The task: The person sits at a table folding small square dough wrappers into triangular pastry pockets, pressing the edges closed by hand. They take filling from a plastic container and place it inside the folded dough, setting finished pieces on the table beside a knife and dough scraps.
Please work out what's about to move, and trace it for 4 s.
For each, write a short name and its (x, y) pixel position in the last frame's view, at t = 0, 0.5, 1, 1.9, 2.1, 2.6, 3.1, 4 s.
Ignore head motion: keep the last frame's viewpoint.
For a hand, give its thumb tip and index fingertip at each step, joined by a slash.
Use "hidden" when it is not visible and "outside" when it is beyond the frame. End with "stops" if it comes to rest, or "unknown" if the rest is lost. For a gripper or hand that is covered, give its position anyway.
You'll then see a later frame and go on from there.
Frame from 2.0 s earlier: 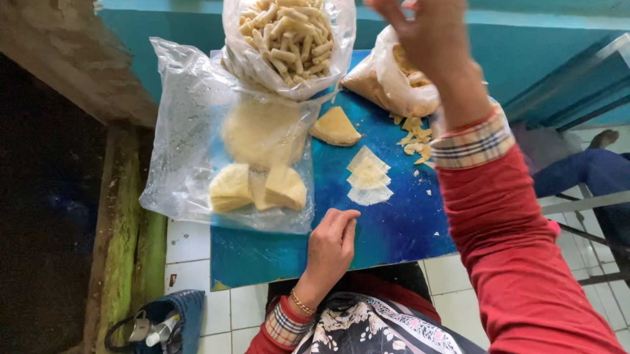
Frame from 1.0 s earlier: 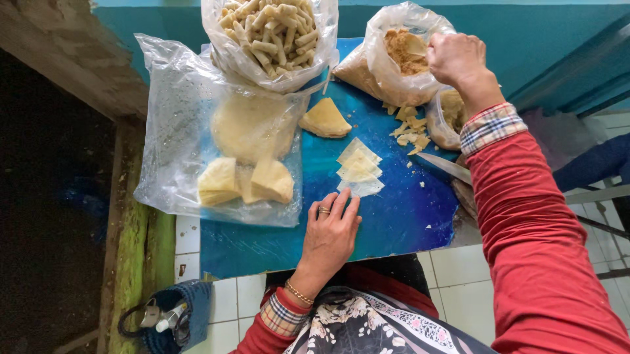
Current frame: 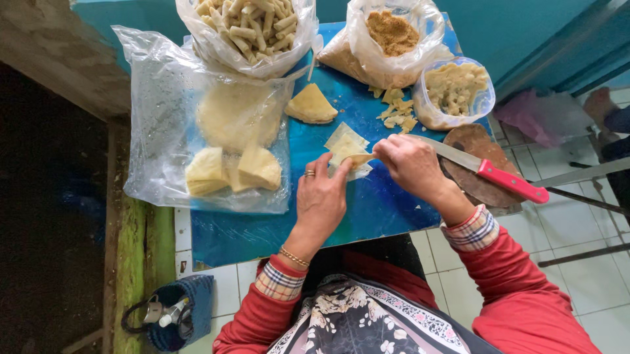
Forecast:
small white plastic spoon: (361, 158) (362, 159) (409, 35) (398, 42) stops
thin pale dough wrapper: (356, 171) (356, 171) (356, 171) (347, 171) (347, 171) (347, 171) (343, 165) (347, 196)
left hand: (341, 180)/(347, 160) (336, 186)/(343, 167) (336, 187)/(330, 172) (334, 173)/(328, 173) (335, 176)/(330, 173) (340, 177)/(338, 173) (340, 168)/(338, 167) (347, 209)/(344, 209)
right hand: (376, 154)/(381, 153) (380, 153)/(384, 152) (437, 44)/(434, 48) (361, 170)/(367, 168) (356, 173)/(361, 166) (349, 184)/(346, 168) (344, 165)/(346, 162) (355, 210)/(356, 204)

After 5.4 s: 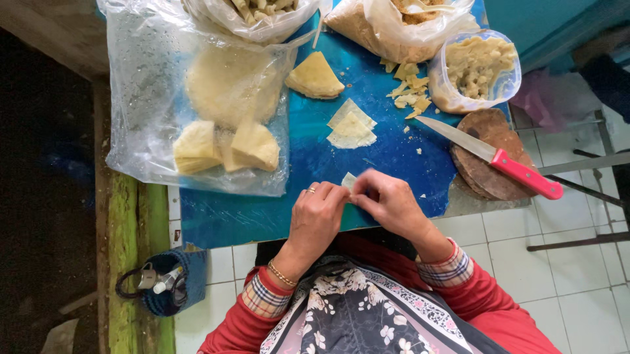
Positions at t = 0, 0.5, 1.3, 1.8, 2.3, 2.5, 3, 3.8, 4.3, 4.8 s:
small white plastic spoon: (418, 8) (418, 8) (418, 8) (418, 8) (418, 8) (418, 8) (409, 3) (416, 15) (440, 4) (362, 124)
thin pale dough wrapper: (348, 184) (350, 184) (352, 184) (354, 162) hidden hidden hidden hidden hidden hidden
left hand: (346, 196)/(345, 196) (348, 198)/(343, 195) (347, 191)/(345, 189) (337, 177)/(342, 169) (344, 180)/(348, 171) (349, 181)/(353, 173) (342, 181)/(346, 174) (347, 165)/(349, 148) (343, 160)/(348, 143) (333, 142)/(339, 123)
right hand: (356, 198)/(358, 194) (356, 199)/(354, 191) (358, 194)/(357, 183) (357, 165)/(355, 153) outside (445, 0)/outside outside (424, 13)/(421, 15) (457, 18)/(455, 13) (383, 120)/(379, 119)

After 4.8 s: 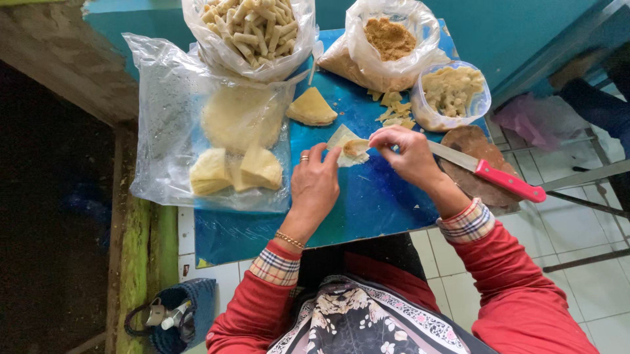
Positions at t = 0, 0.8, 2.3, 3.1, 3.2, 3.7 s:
small white plastic spoon: (357, 147) (353, 150) (387, 49) stops
layered pale dough wrapper: (348, 146) (348, 146) (346, 147) (345, 156) (346, 165) (352, 203)
left hand: (333, 167)/(337, 150) (339, 171)/(348, 157) (337, 158)/(329, 156) (335, 164)/(332, 163) (336, 174)/(333, 173) (345, 219)/(344, 213)
right hand: (378, 145)/(374, 143) (376, 161)/(367, 156) (363, 152)/(367, 148) (361, 158)/(363, 157) (364, 167)/(366, 165) (369, 215)/(368, 209)

